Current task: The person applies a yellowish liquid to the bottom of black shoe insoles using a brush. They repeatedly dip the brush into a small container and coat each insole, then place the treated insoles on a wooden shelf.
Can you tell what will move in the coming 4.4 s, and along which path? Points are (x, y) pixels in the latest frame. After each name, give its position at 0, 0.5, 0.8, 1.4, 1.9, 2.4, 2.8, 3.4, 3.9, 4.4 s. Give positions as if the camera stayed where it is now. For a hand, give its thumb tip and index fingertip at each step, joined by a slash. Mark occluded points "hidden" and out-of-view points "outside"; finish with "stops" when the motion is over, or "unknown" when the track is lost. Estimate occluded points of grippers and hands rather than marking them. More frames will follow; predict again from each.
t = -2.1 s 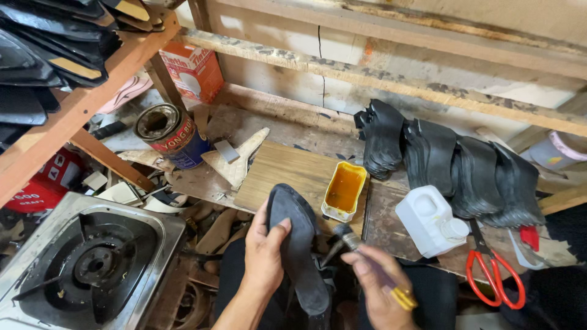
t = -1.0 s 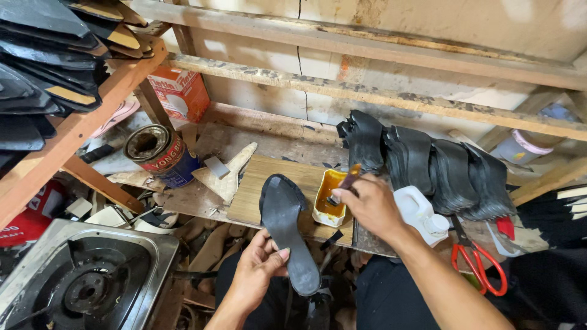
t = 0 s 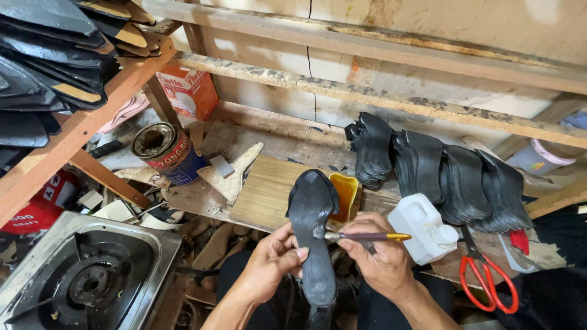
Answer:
black shoe insole: (312, 235) (306, 225) (304, 227) (305, 225) (293, 210) (291, 211) (306, 221) (302, 230) (297, 227) (303, 232)
brush with purple and yellow handle: (361, 237) (366, 243) (373, 242) (385, 246) (374, 277) (392, 279) (380, 265) (377, 258) (358, 268) (309, 290)
left hand: (306, 252)/(311, 224) (302, 243)/(306, 219) (300, 246)/(303, 224) (302, 242)/(306, 225) (295, 230)/(292, 212) (291, 233)/(288, 216) (295, 238)/(295, 226) (282, 239)/(283, 223) (285, 244)/(287, 230) (300, 239)/(293, 235)
right hand: (343, 242)/(348, 232) (348, 257)/(347, 247) (356, 252)/(356, 241) (366, 251)/(368, 241) (349, 276)/(356, 263) (368, 277)/(374, 263) (347, 275)/(379, 240) (348, 269)/(376, 236) (340, 267)/(354, 257) (324, 307)/(307, 302)

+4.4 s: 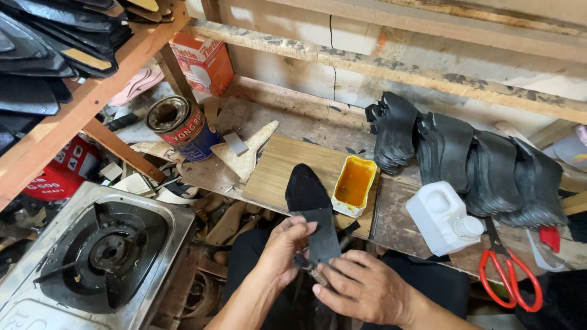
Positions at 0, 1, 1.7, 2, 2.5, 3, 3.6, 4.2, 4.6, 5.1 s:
black shoe insole: (315, 215) (297, 216) (312, 218) (317, 218) (317, 217) (306, 207) (299, 204) (312, 227) (315, 238) (294, 232)
brush with purple and yellow handle: (318, 274) (387, 181) (380, 225) (372, 230) (377, 220) (368, 260) (392, 268) (403, 226) (393, 198) (382, 176)
left hand: (312, 222)/(304, 217) (298, 230)/(296, 221) (316, 233)/(314, 224) (321, 234)/(314, 228) (320, 233)/(314, 224) (310, 220)/(303, 215) (302, 214)/(295, 211) (271, 223)/(281, 205) (283, 253)/(283, 243) (279, 251)/(277, 246)
right hand: (332, 291)/(315, 286) (374, 189)/(376, 184) (358, 221)/(363, 216) (351, 227)/(361, 217) (357, 228)/(360, 222) (345, 266)/(351, 255) (367, 271)/(372, 253) (376, 254)/(386, 211) (375, 233)/(371, 186) (369, 184)/(371, 182)

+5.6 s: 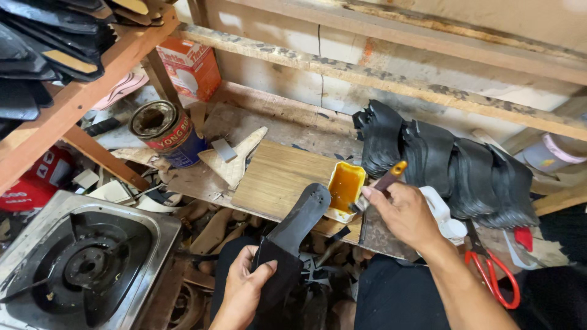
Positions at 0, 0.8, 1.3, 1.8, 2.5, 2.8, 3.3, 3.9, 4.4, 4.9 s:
black shoe insole: (286, 238) (297, 231) (307, 221) (311, 213) (296, 208) (310, 221) (309, 199) (285, 210) (280, 212) (273, 198)
brush with purple and yellow handle: (380, 186) (383, 182) (366, 221) (348, 237) (396, 189) (327, 168) (319, 154) (382, 184) (376, 218) (381, 241)
left hand: (273, 264)/(268, 258) (284, 253)/(278, 247) (296, 241)/(291, 237) (301, 235)/(296, 229) (274, 230)/(277, 219) (292, 248)/(297, 239) (271, 224)/(272, 183) (264, 197)/(269, 187) (254, 195)/(255, 184) (249, 186)/(249, 178)
right hand: (370, 190)/(370, 192) (364, 187)/(367, 182) (346, 218)/(355, 209) (334, 245)/(340, 232) (379, 198)/(380, 174) (321, 200)/(307, 154) (308, 198)/(297, 143) (372, 191)/(365, 182) (358, 227)/(354, 221) (358, 238)/(363, 228)

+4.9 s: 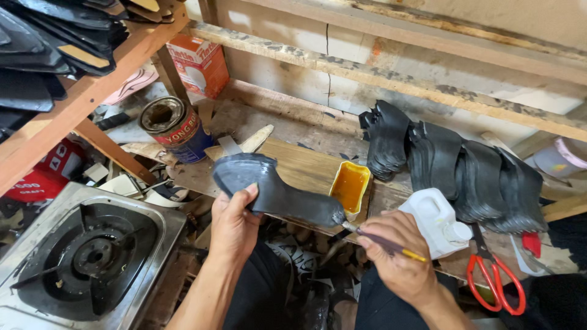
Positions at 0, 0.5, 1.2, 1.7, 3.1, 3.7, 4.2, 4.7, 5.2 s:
black shoe insole: (277, 195) (247, 186) (279, 239) (300, 234) (303, 243) (301, 237) (304, 234) (314, 236) (305, 228)
brush with purple and yellow handle: (383, 242) (385, 222) (369, 181) (397, 188) (383, 182) (374, 215) (376, 216) (389, 192) (371, 229)
left hand: (253, 183)/(253, 175) (237, 193)/(231, 183) (266, 257)/(267, 247) (285, 271)/(281, 256) (283, 272)/(284, 259) (280, 267)/(289, 246) (285, 265)/(290, 247) (294, 272)/(296, 254) (291, 259)/(292, 248)
right hand: (360, 238)/(365, 228) (370, 226)/(371, 217) (355, 187)/(358, 187) (385, 196)/(380, 195) (368, 188)/(368, 182) (353, 218)/(352, 208) (358, 225)/(353, 215) (369, 194)/(371, 183) (352, 234)/(351, 228)

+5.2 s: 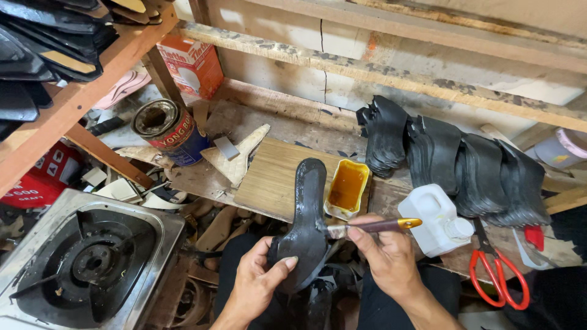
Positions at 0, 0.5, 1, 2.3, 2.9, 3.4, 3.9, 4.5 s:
black shoe insole: (305, 227) (305, 217) (301, 204) (301, 226) (296, 232) (297, 231) (298, 234) (301, 236)
brush with purple and yellow handle: (371, 227) (370, 234) (359, 262) (360, 234) (381, 186) (318, 260) (308, 183) (338, 260)
left hand: (292, 260)/(293, 249) (299, 240)/(297, 230) (298, 222)/(292, 212) (294, 240)/(292, 229) (276, 255)/(285, 243) (279, 260)/(287, 241) (281, 264)/(286, 244) (283, 268)/(289, 243)
right hand: (353, 232)/(351, 226) (350, 237)/(351, 228) (339, 257)/(343, 249) (341, 236)/(344, 231) (369, 194)/(369, 192) (295, 264)/(297, 254) (298, 193)/(304, 191) (320, 268)/(321, 257)

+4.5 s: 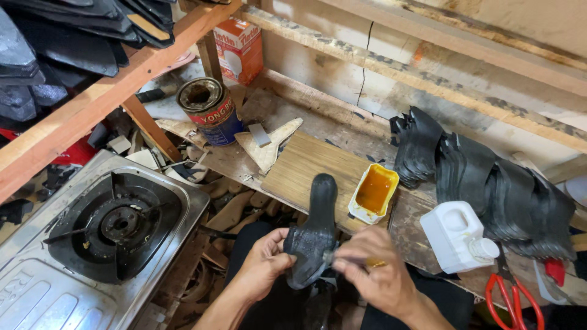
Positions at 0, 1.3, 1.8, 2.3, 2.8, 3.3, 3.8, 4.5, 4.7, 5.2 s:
black shoe insole: (316, 232) outside outside outside outside outside outside hidden hidden hidden
brush with purple and yellow handle: (354, 260) hidden hidden hidden outside (578, 36) outside (437, 213) (430, 216) (423, 219)
left hand: (295, 260)/(303, 237) outside outside outside (304, 145)/(310, 113) (306, 168)/(301, 155) (301, 162)/(297, 158) (302, 158)/(294, 151) (337, 143)/(325, 122) (411, 130)/(369, 116)

